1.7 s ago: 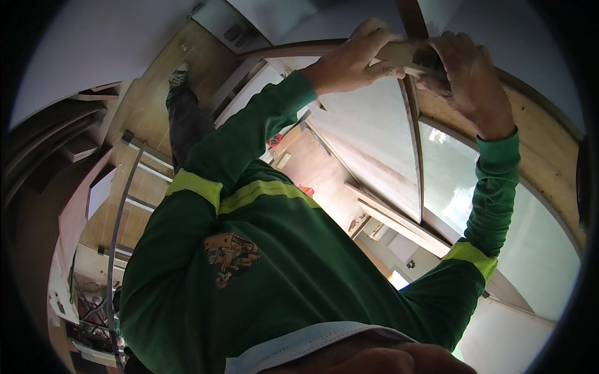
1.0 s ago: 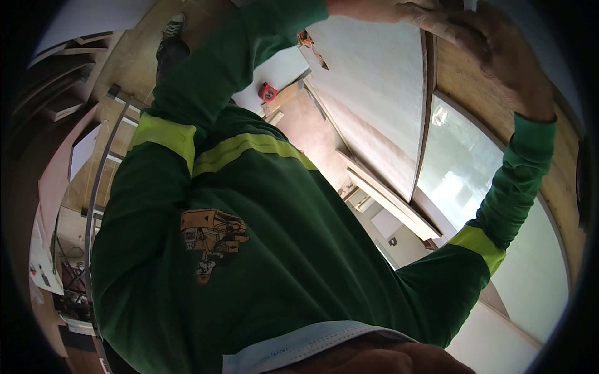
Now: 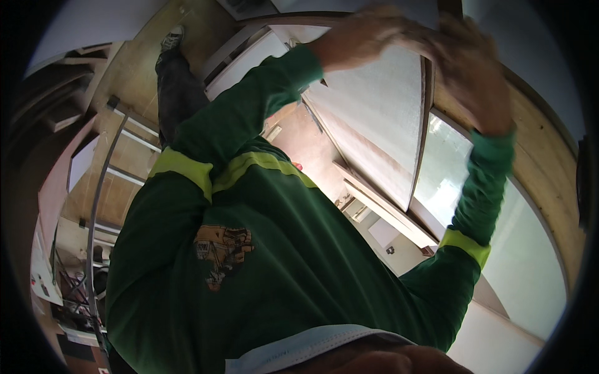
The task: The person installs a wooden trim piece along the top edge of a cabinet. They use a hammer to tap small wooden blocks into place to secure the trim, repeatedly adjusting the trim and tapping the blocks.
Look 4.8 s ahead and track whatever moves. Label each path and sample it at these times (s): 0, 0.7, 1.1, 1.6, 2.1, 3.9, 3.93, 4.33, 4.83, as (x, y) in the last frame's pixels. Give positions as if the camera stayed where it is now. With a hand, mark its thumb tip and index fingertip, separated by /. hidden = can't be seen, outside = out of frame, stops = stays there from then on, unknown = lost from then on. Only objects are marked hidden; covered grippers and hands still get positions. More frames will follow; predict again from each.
flat wooden sanding block: (418, 36) (372, 28) (361, 24) (384, 27) (390, 28) (412, 40) (424, 45) (382, 33) (415, 43)
left hand: (389, 34)/(401, 24) (355, 29)/(372, 23) (346, 32)/(361, 23) (368, 30)/(380, 22) (374, 34)/(390, 21) (384, 42)/(403, 36) (388, 44)/(407, 38) (366, 39)/(385, 28) (382, 41)/(404, 29)
right hand: (426, 45)/(420, 30) (385, 26)/(382, 16) (371, 30)/(369, 20) (400, 35)/(398, 25) (400, 35)/(401, 26) (436, 47)/(421, 35) (437, 49)/(421, 36) (402, 37)/(390, 28) (422, 44)/(412, 38)

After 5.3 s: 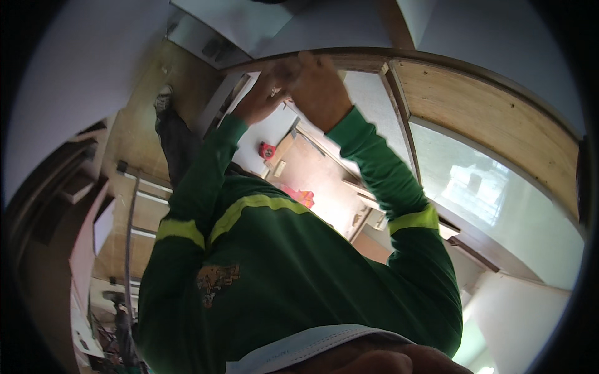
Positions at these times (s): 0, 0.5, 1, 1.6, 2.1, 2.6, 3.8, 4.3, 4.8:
flat wooden sanding block: (285, 79) (288, 152) (264, 157) (280, 157) (298, 142) (386, 89) hidden hidden hidden
left hand: (290, 93)/(292, 74) (297, 130)/(309, 102) (333, 101)/(342, 57) (333, 100)/(347, 49) (334, 92)/(363, 54) (324, 80)/(345, 33) (350, 66)/(355, 46) (348, 69)/(353, 48) (329, 63)/(335, 45)
right hand: (297, 85)/(289, 82) (288, 171)/(292, 155) (257, 165)/(255, 160) (271, 163)/(270, 159) (291, 155)/(289, 148) (392, 123)/(414, 93) (398, 73)/(392, 63) (397, 74)/(394, 67) (366, 65)/(363, 61)

